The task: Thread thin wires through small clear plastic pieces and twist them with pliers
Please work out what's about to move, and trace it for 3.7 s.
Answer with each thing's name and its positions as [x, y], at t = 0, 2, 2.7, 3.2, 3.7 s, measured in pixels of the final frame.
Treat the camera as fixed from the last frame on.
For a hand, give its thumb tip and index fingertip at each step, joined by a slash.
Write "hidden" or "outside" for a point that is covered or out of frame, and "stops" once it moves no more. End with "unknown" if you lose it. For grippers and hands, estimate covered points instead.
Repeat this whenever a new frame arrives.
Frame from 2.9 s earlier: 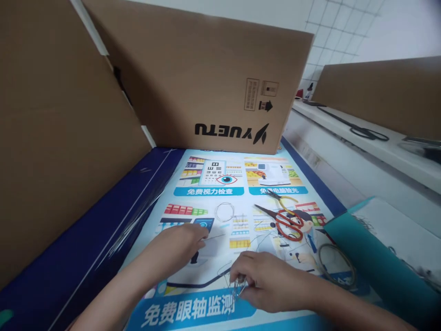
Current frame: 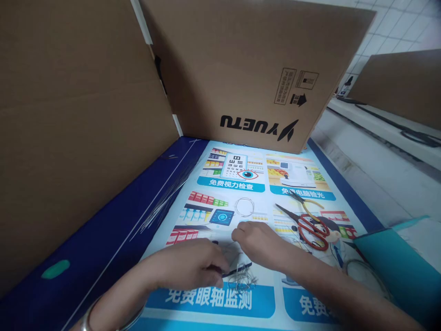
tangle of thin silver wires: [240, 280] [279, 286] [268, 281] stops
left hand: [221, 283]/[213, 290] [236, 253]/[241, 258] [267, 291]/[265, 286] [272, 275]/[261, 285] [269, 285]/[263, 288]
right hand: [244, 242]/[239, 242] [283, 269]/[278, 267] [281, 276]/[275, 249] [284, 281]/[280, 265] [286, 267]/[283, 260]

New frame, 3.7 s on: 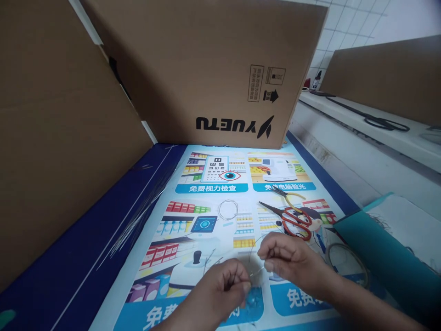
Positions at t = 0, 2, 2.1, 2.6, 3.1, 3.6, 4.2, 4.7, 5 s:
tangle of thin silver wires: [254, 279] [263, 318] [262, 319] [249, 312] [246, 292] [247, 291] [252, 284] [253, 284] [251, 279]
left hand: [252, 287]/[246, 291] [248, 324]/[255, 330] [245, 323]/[254, 330] [246, 302]/[247, 302] [245, 278]/[240, 281] [241, 261]/[236, 274] [246, 266]/[239, 270] [254, 290]/[246, 278] [252, 284]/[242, 274]
right hand: [266, 266]/[263, 259] [289, 232]/[285, 230] [287, 238]/[283, 236] [270, 266]/[265, 270] [262, 298]/[259, 299] [260, 326]/[253, 306] [266, 288]/[259, 281] [274, 295]/[259, 279] [270, 301]/[252, 277]

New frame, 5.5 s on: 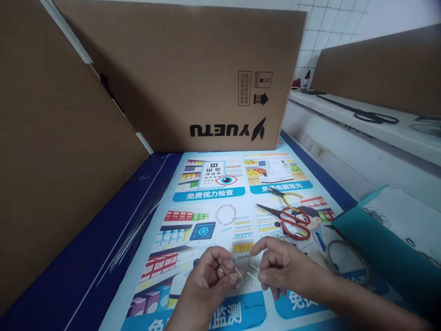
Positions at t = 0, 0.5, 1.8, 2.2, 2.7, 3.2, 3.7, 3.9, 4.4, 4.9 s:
tangle of thin silver wires: [245, 271] [243, 271] [270, 309] [273, 287] [279, 273] [278, 269] [273, 260] [274, 255] [286, 243] [265, 248]
left hand: [239, 271]/[230, 259] [239, 267]/[230, 261] [212, 261]/[217, 261] [213, 265]/[224, 266] [262, 286]/[266, 292] [226, 287]/[236, 294] [258, 316]/[250, 323] [249, 308]/[243, 320] [279, 327]/[285, 300] [252, 320]/outside
right hand: [259, 279]/[254, 261] [258, 270]/[248, 276] [276, 297]/[269, 301] [286, 278]/[277, 280] [287, 266]/[280, 267] [285, 259]/[279, 260] [282, 252]/[275, 252] [282, 250]/[276, 248] [295, 234]/[287, 235] [274, 242]/[271, 241]

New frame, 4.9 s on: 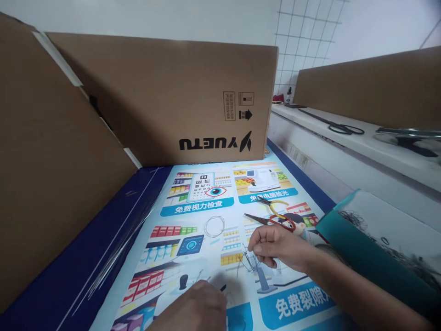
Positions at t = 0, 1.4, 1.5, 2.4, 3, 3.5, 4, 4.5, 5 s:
tangle of thin silver wires: [247, 257] [218, 246] [219, 247] [219, 249] [215, 246] [205, 238] [217, 246] [221, 247] [223, 247]
left hand: [234, 330]/outside [212, 237]/[216, 251] [214, 238]/[217, 253] [215, 240]/[217, 256] [211, 238]/[215, 251] [201, 234]/[206, 245] [212, 237]/[215, 250] [217, 239]/[218, 254] [217, 242]/[220, 254]
right hand: [255, 249]/[253, 249] [233, 237]/[229, 241] [230, 240]/[228, 243] [228, 244]/[229, 246] [234, 238]/[232, 243] [230, 278]/[227, 287] [241, 236]/[234, 234] [230, 245]/[225, 249] [230, 238]/[230, 248]

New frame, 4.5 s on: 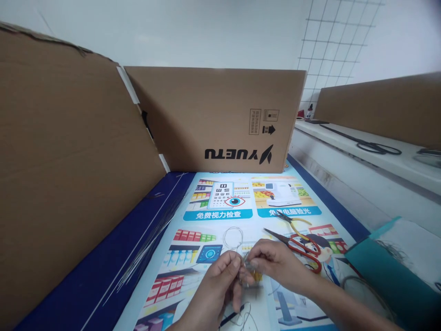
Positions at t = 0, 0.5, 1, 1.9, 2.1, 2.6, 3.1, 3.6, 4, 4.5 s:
tangle of thin silver wires: [245, 263] [247, 263] [237, 259] [245, 260] [246, 261] [242, 257] [245, 261] stops
left hand: [242, 253]/[242, 270] [242, 256]/[244, 270] [232, 249]/[235, 260] [241, 257]/[240, 265] [243, 257]/[240, 265] [241, 256]/[239, 266] [239, 255]/[239, 268] [238, 254]/[238, 262] [240, 257]/[237, 266] [242, 260]/[236, 269]
right hand: [254, 262]/[249, 265] [255, 254]/[253, 265] [259, 250]/[252, 253] [247, 273]/[245, 258] [248, 267]/[243, 266] [252, 256]/[250, 252] [245, 272]/[242, 261] [251, 260]/[252, 263] [253, 254]/[254, 256] [251, 258]/[251, 262]

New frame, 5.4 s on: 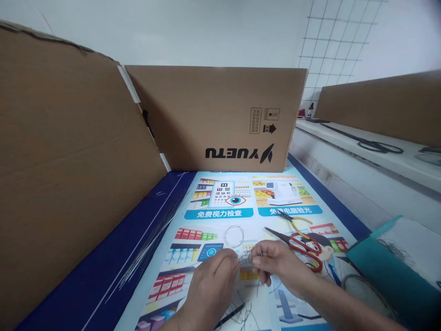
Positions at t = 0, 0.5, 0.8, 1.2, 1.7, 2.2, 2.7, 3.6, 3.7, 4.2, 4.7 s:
tangle of thin silver wires: [247, 258] [248, 261] [250, 262] [255, 258] [261, 247] [261, 244] [251, 254] [243, 259] [244, 260] [243, 261] [249, 257]
left hand: [232, 266]/[241, 269] [230, 273]/[244, 268] [234, 271]/[246, 268] [233, 272]/[245, 272] [240, 273]/[243, 281] [224, 321]/[223, 321] [224, 282]/[221, 293] [239, 254]/[237, 271] [239, 255]/[238, 270] [240, 259]/[237, 269] [236, 258]/[233, 268]
right hand: [253, 260]/[254, 263] [255, 256]/[254, 272] [258, 254]/[253, 261] [260, 249]/[262, 254] [264, 242]/[266, 246] [262, 240]/[264, 245] [252, 251]/[254, 254] [248, 259]/[249, 259] [248, 260]/[249, 259] [248, 263]/[248, 260] [257, 254]/[253, 250]

